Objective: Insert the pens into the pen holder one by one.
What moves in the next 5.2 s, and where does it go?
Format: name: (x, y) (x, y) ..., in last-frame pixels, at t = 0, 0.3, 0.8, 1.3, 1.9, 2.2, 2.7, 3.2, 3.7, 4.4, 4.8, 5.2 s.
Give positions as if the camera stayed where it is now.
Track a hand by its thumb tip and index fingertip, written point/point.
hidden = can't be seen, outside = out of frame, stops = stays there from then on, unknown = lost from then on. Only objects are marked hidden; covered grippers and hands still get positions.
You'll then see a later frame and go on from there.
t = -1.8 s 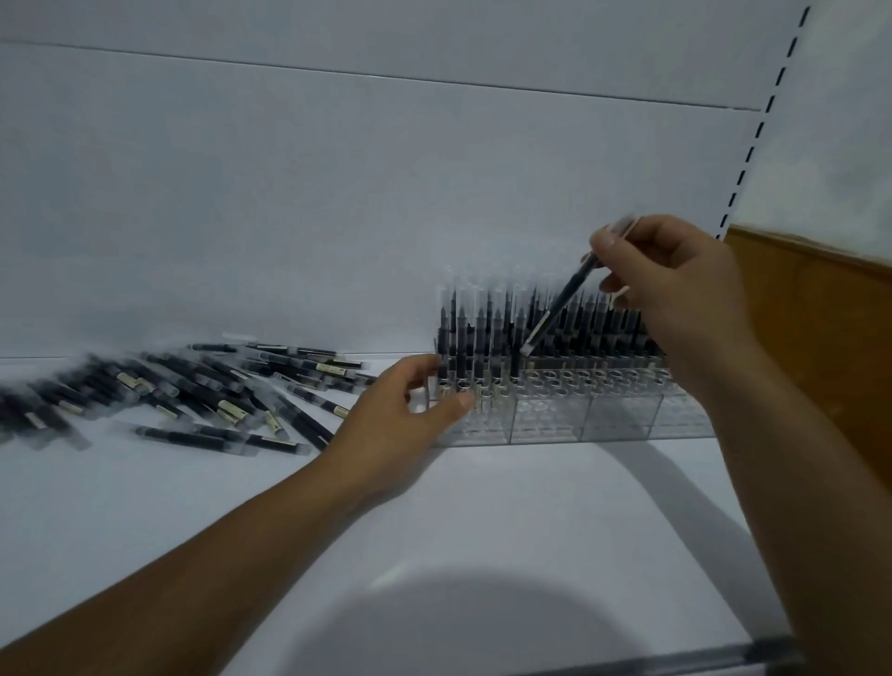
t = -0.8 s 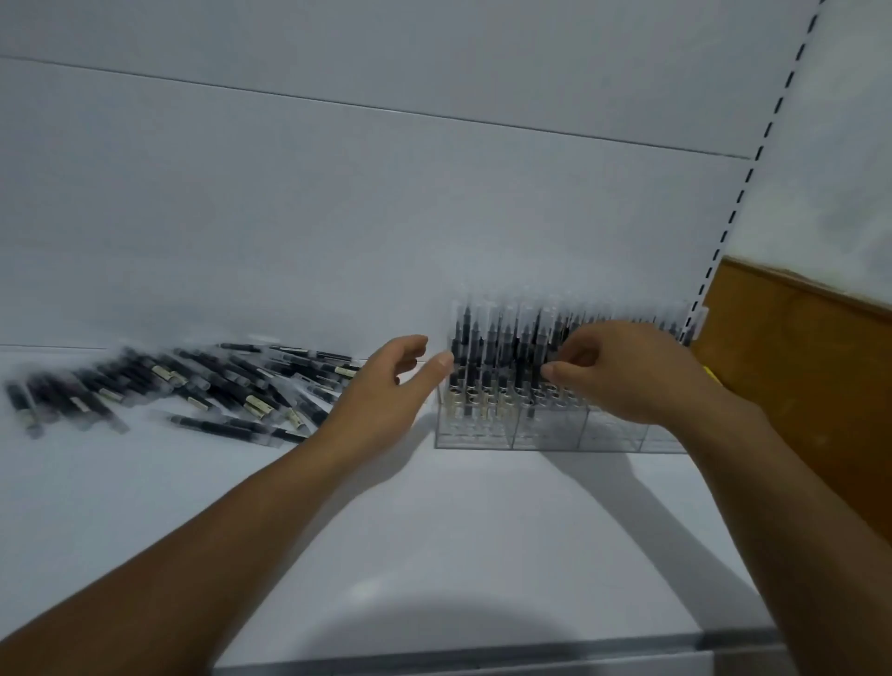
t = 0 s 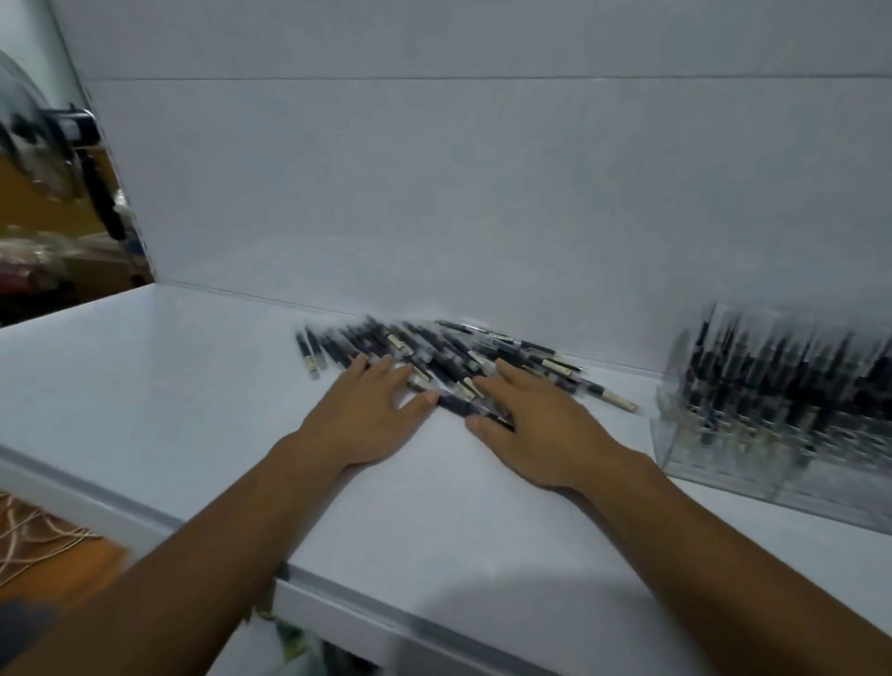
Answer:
black pen with clear cap: (457, 406) (460, 398) (456, 401) (475, 346) (489, 331) (557, 292) outside outside (883, 382) hidden hidden hidden
black pen with clear cap: hidden hidden hidden hidden hidden hidden (846, 454) outside outside (866, 435) (862, 416) outside
black pen with clear cap: hidden hidden (374, 398) (396, 393) (427, 362) (480, 329) (850, 353) outside (886, 443) (839, 403) (812, 390) (828, 406)
left hand: (437, 389)/(411, 362) (430, 379)/(435, 362) (361, 378)/(395, 370) (392, 395)/(411, 390) (425, 368)/(434, 366) (489, 339)/(494, 326) (867, 373)/(885, 341) outside outside (867, 415)/(870, 388) (839, 386)/(835, 372) (860, 413)/(865, 384)
right hand: (465, 415)/(471, 369) (483, 394)/(483, 395) (492, 399)/(479, 405) (498, 384)/(485, 361) (492, 362)/(494, 361) (553, 325)/(553, 311) outside outside (862, 397)/(860, 398) outside/(872, 485) outside outside

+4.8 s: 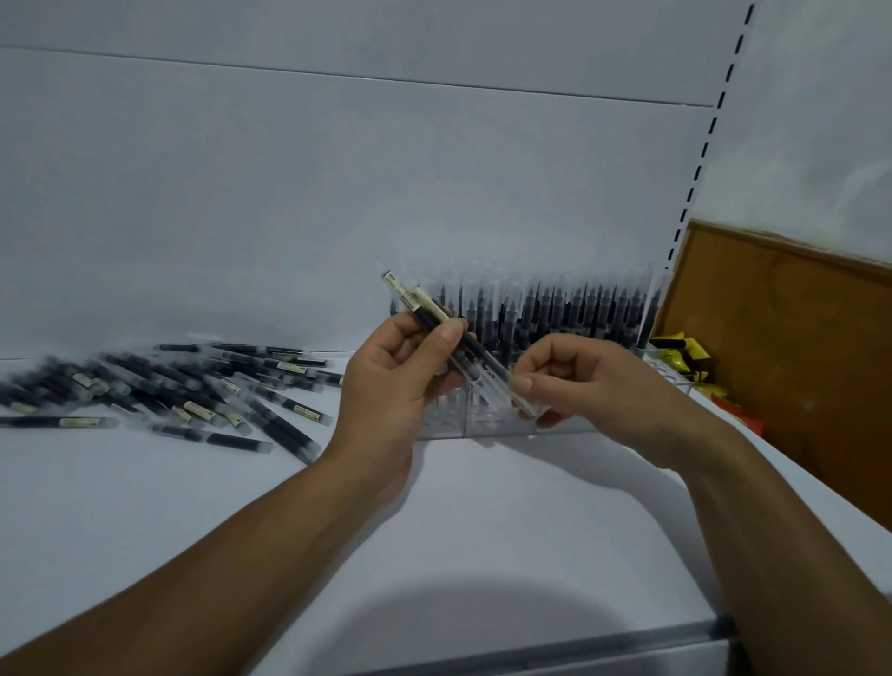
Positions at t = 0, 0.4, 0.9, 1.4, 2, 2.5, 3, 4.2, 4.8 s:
black pen with clear cap: (477, 348) (520, 306) (570, 304) (533, 329) hidden hidden hidden hidden hidden
black pen with clear cap: (443, 336) (456, 346) (472, 357) (477, 363) (458, 343) (563, 288) (562, 311) hidden hidden
left hand: (455, 328)/(458, 317) (473, 346)/(476, 322) (488, 360)/(487, 335) (490, 359)/(496, 340) (462, 331)/(459, 322) (523, 426)/(522, 367) (518, 451)/(518, 363) (333, 355)/(339, 327) (206, 404)/(213, 366)
right hand: (512, 384)/(510, 383) (582, 309)/(584, 295) (591, 258)/(598, 245) (530, 279)/(545, 279) (515, 338)/(508, 349) (606, 253)/(611, 260) (566, 256)/(566, 266) (427, 332)/(432, 315) (204, 433)/(211, 386)

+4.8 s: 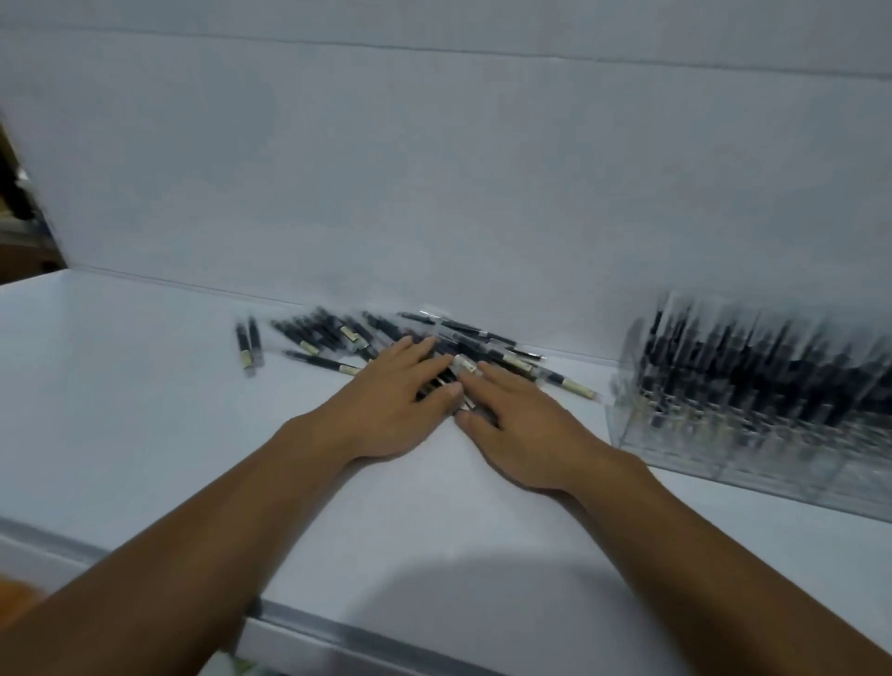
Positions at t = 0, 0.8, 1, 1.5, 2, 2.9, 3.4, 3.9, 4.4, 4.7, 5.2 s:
black pen with clear cap: hidden hidden hidden (507, 297) (502, 300) (761, 335) outside outside (873, 394) (865, 402) hidden
black pen with clear cap: hidden hidden hidden (459, 303) (474, 341) (680, 354) outside (875, 447) (870, 449) (873, 453) (884, 454)
black pen with clear cap: hidden (437, 389) (444, 399) (443, 324) (456, 348) (655, 357) outside (846, 442) (842, 443) (845, 446) (859, 450)
left hand: (455, 382)/(452, 345) (448, 396)/(458, 387) (458, 399)/(467, 396) (446, 346)/(457, 325) (469, 384)/(477, 359) (682, 410)/(686, 385) outside (877, 500)/(879, 482) (872, 499)/(870, 479) (872, 499)/(874, 481) (879, 482)/(887, 479)
right hand: (452, 409)/(451, 364) (492, 367)/(517, 384) (499, 371)/(486, 366) (520, 334)/(509, 331) (508, 331)/(494, 341) (736, 364)/(752, 337) outside outside (857, 396)/(867, 408) (840, 412)/(857, 425) outside

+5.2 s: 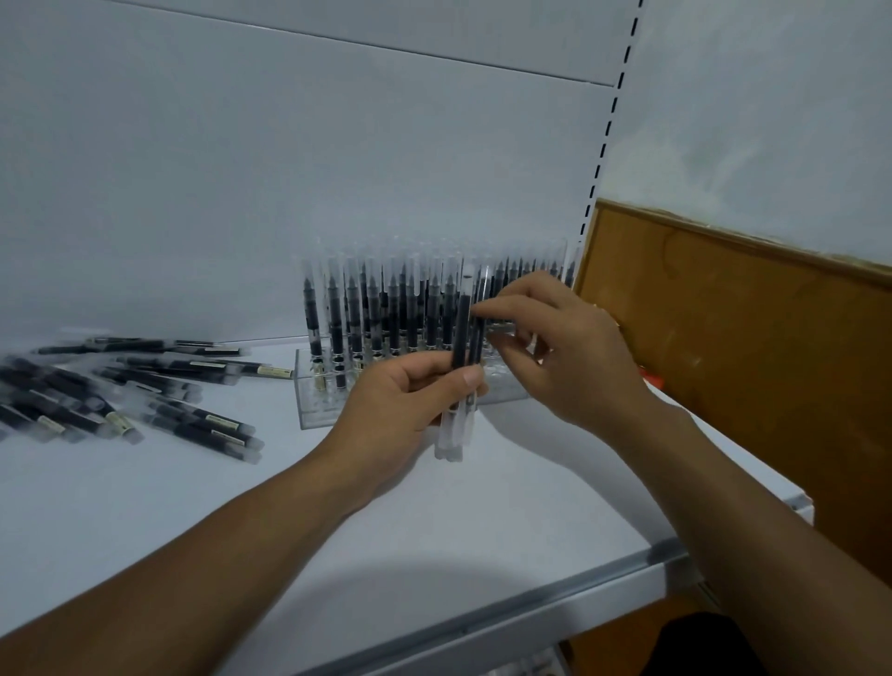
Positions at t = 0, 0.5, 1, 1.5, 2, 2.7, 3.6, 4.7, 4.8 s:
black pen with clear cap: (474, 351) (525, 268) (509, 274) (498, 309) (498, 321) hidden hidden hidden hidden
black pen with clear cap: (459, 354) (451, 349) (456, 346) (457, 348) (456, 348) (471, 350) (526, 264) (514, 314) (518, 315)
left hand: (471, 374)/(480, 370) (461, 364)/(470, 345) (467, 370)/(476, 350) (468, 370)/(476, 352) (467, 371)/(477, 353) (470, 362)/(484, 367) (487, 408)/(473, 342) stops
right hand: (494, 329)/(477, 302) (521, 289)/(520, 275) (495, 291)/(506, 284) (489, 313)/(501, 323) (486, 327)/(493, 325) (481, 335)/(467, 316) (506, 286)/(517, 288) (503, 321)/(513, 325) (508, 319)/(521, 323)

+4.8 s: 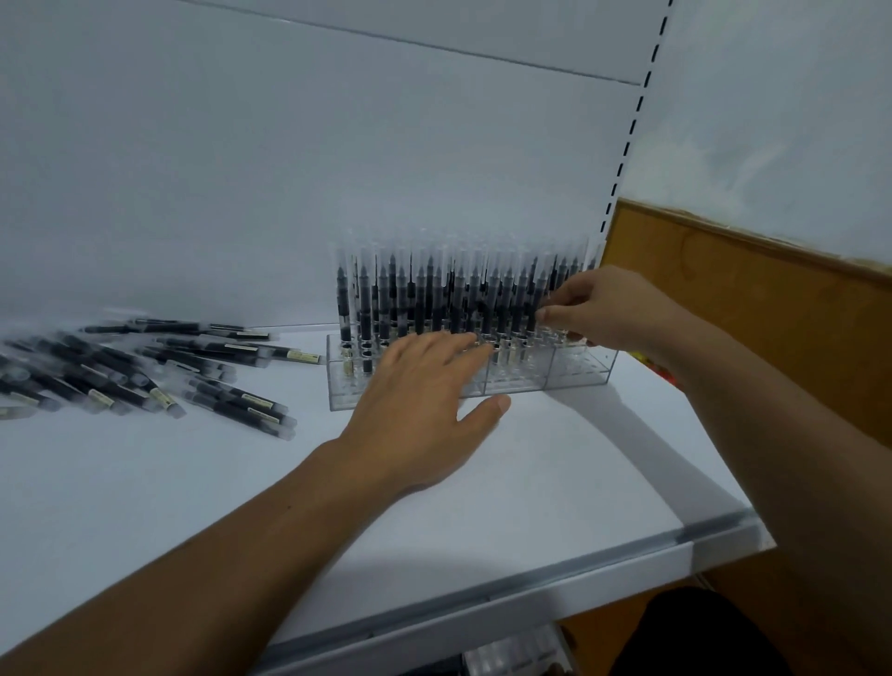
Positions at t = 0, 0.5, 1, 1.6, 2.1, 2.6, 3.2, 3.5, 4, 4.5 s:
black pen with clear cap: hidden hidden hidden (211, 389) (193, 329) (194, 349) (219, 304) (437, 284) (592, 269) (567, 267)
black pen with clear cap: hidden hidden hidden (128, 382) (99, 292) (77, 321) (130, 308) (368, 336) (530, 335) (527, 343)
black pen with clear cap: hidden hidden hidden (94, 384) (32, 298) (58, 340) (106, 312) (350, 336) (515, 336) (512, 342)
left hand: (510, 392)/(497, 332) (214, 381)/(222, 360) (87, 402)/(103, 343) (121, 393)/(154, 372) (91, 308)/(106, 274) (75, 311)/(54, 250) (135, 311)/(148, 295) (372, 327)/(380, 314) (535, 337)/(535, 331) (526, 361)/(532, 343)
right hand: (530, 309)/(541, 314) (311, 330)/(326, 329) (172, 398)/(167, 403) (179, 390)/(201, 394) (173, 331)/(178, 343) (169, 298)/(161, 313) (200, 273)/(204, 275) (425, 259)/(425, 261) (594, 238)/(597, 232) (565, 242)/(568, 241)

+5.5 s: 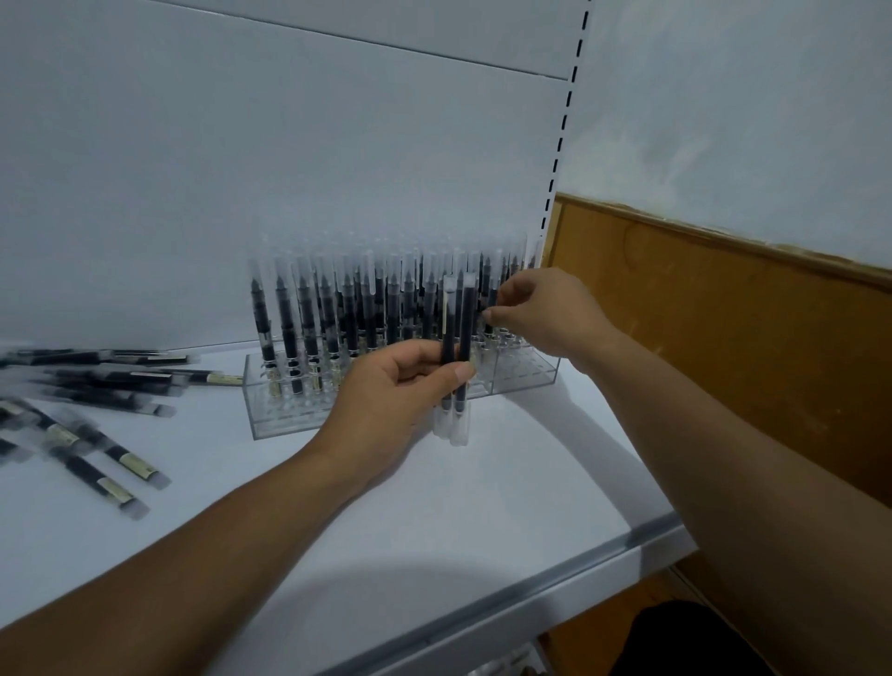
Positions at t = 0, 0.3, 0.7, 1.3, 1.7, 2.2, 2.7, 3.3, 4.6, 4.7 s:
black pen with clear cap: (464, 354) (460, 349) (447, 334) (552, 256) (517, 263) (518, 264) (508, 296) hidden hidden hidden
black pen with clear cap: (447, 354) (442, 350) (431, 348) (445, 358) (446, 355) (446, 357) (444, 355) (422, 332) (530, 275) (521, 299)
left hand: (464, 372)/(469, 356) (460, 365)/(469, 347) (453, 357)/(457, 347) (465, 374)/(469, 352) (465, 372)/(471, 355) (466, 373)/(471, 355) (466, 370)/(473, 355) (449, 334)/(443, 320) (471, 404)/(469, 335) (472, 403)/(469, 334)
right hand: (481, 308)/(493, 311) (470, 354)/(473, 369) (468, 395)/(472, 387) (570, 198)/(571, 211) (519, 207)/(524, 214) (516, 208)/(522, 220) (496, 251)/(511, 259) (473, 342)/(466, 356) (532, 231)/(542, 239) (518, 264)/(532, 273)

